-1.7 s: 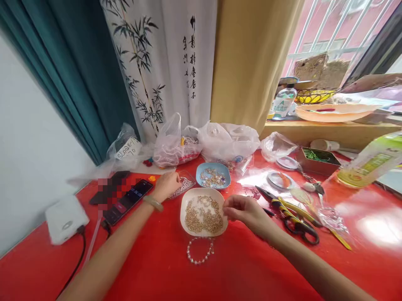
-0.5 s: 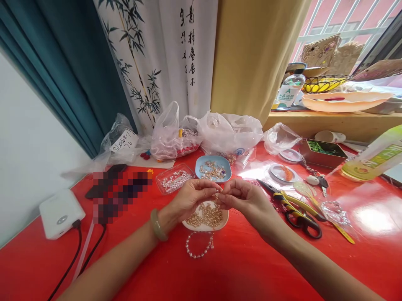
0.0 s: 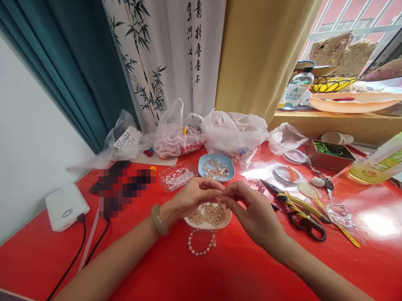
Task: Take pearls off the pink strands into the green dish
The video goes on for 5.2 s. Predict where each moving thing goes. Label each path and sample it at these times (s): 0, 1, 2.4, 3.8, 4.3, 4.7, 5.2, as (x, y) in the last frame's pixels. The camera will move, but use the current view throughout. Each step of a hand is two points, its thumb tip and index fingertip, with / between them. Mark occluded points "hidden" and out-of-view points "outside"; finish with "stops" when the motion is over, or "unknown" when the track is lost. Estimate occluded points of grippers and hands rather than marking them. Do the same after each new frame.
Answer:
pearl bracelet: (202, 242) (204, 246) (204, 242) (205, 251) (201, 245) (198, 241) hidden
black-handled pliers: (274, 207) (274, 207) (274, 207) (274, 207) (274, 207) (274, 207) (264, 197)
left hand: (223, 193)/(224, 193) (224, 227)/(222, 227) (218, 215)/(217, 219) (223, 225)/(232, 218) (219, 228)/(227, 224) (218, 216)/(219, 213) (214, 211)/(215, 207)
right hand: (224, 196)/(226, 200) (240, 203)/(233, 205) (225, 225)/(228, 229) (225, 218)/(220, 205) (220, 222)/(218, 216) (247, 219)/(255, 198) (267, 197)/(255, 196)

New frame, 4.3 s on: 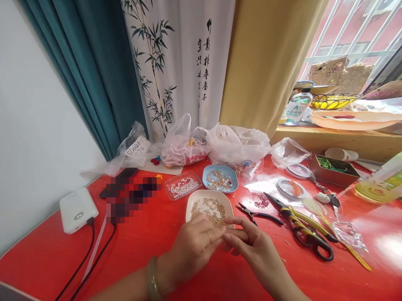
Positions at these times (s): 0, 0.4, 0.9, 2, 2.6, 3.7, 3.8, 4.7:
pearl bracelet: (205, 254) (203, 249) hidden hidden (189, 249) (188, 251) (188, 251) (191, 253)
black-handled pliers: (254, 216) (254, 216) (266, 210) (233, 230) (236, 229) (236, 236) stops
left hand: (223, 237)/(230, 235) (222, 225)/(223, 223) (218, 220)/(219, 217) (215, 217)/(217, 214) (213, 211)/(214, 208) (215, 215)/(216, 211) stops
right hand: (224, 232)/(222, 226) (250, 232)/(258, 212) (270, 210)/(258, 208) (234, 237)/(224, 233) (235, 238)/(230, 222) (241, 233)/(233, 248) (242, 233)/(233, 246) (240, 244)/(232, 239)

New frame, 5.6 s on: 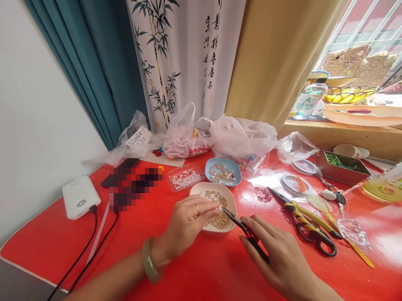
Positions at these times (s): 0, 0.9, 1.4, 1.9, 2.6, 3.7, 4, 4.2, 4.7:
pearl bracelet: hidden hidden hidden hidden (205, 230) (208, 230) (202, 229) (203, 228) (244, 241)
black-handled pliers: (244, 229) (241, 230) (240, 229) (241, 229) (242, 232) (239, 231) (254, 203) (252, 207) (262, 214)
left hand: (216, 212)/(222, 207) (213, 213)/(219, 209) (213, 214)/(220, 209) (212, 213)/(221, 208) (218, 214)/(222, 212) (218, 213)/(221, 214) (217, 208)/(220, 207) (216, 208)/(220, 207) (227, 228)/(237, 209)
right hand: (246, 238)/(238, 223) (245, 238)/(236, 223) (245, 239)/(236, 224) (246, 240)/(236, 223) (246, 240)/(238, 232) (244, 241)/(236, 230) (252, 213)/(255, 201) (251, 212)/(256, 201) (237, 228)/(228, 239)

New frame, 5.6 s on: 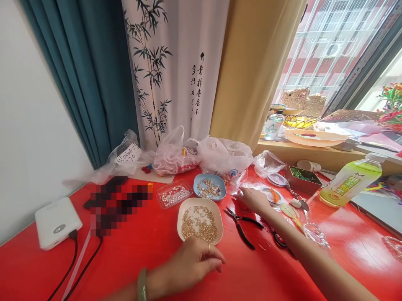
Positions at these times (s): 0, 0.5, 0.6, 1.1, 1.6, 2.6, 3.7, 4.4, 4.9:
pearl bracelet: (241, 193) hidden hidden hidden hidden (240, 217) (247, 200) (232, 226) (226, 247)
small clear plastic pouch: hidden hidden (243, 187) (242, 199) (244, 186) (225, 210) (215, 256) (217, 273) (221, 261)
left hand: (221, 262)/(227, 268) (221, 260)/(227, 265) (222, 260)/(228, 265) (221, 256)/(227, 261) (221, 255)/(227, 260) (200, 207)/(206, 215) (218, 238)/(221, 244) (223, 253)/(224, 260) (223, 251)/(227, 254)
right hand: (237, 195)/(242, 195) (240, 183)/(242, 182) (237, 180)/(241, 182) (241, 203)/(242, 199) (247, 183)/(246, 185) (226, 217)/(233, 232) (234, 195)/(228, 202) (226, 206)/(215, 216) (214, 227)/(203, 209)

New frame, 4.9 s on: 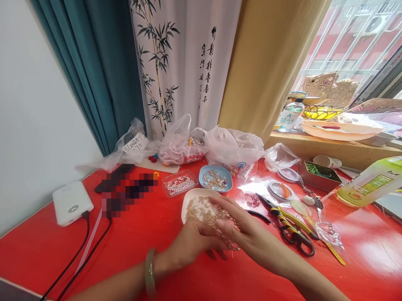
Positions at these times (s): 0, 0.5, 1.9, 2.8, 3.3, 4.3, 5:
pearl bracelet: (231, 241) (234, 229) (221, 242) (217, 238) (220, 254) (215, 246) (215, 256)
small clear plastic pouch: (224, 253) (230, 244) (221, 243) (218, 236) (220, 254) (215, 246) (215, 256)
left hand: (227, 244)/(231, 247) (224, 238)/(228, 238) (218, 218)/(227, 211) (215, 215)/(221, 216) (221, 224)/(227, 229) (217, 215)/(221, 217) (225, 229)/(225, 227)
right hand: (219, 219)/(208, 201) (228, 209)/(219, 207) (226, 211)/(222, 209) (248, 188)/(245, 192) (252, 136)/(249, 137) unknown

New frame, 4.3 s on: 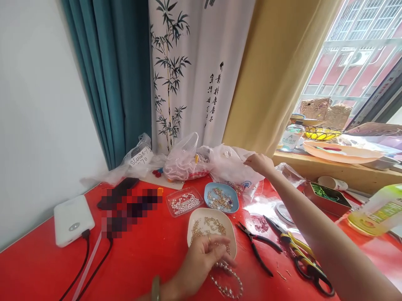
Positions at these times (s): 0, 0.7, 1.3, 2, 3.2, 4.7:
pearl bracelet: (226, 280) (227, 293) outside outside outside outside
small clear plastic pouch: (226, 280) (227, 293) outside outside outside outside
left hand: (228, 243)/(230, 244) (238, 260)/(236, 257) (243, 274)/(236, 270) (249, 285)/(246, 291) outside outside

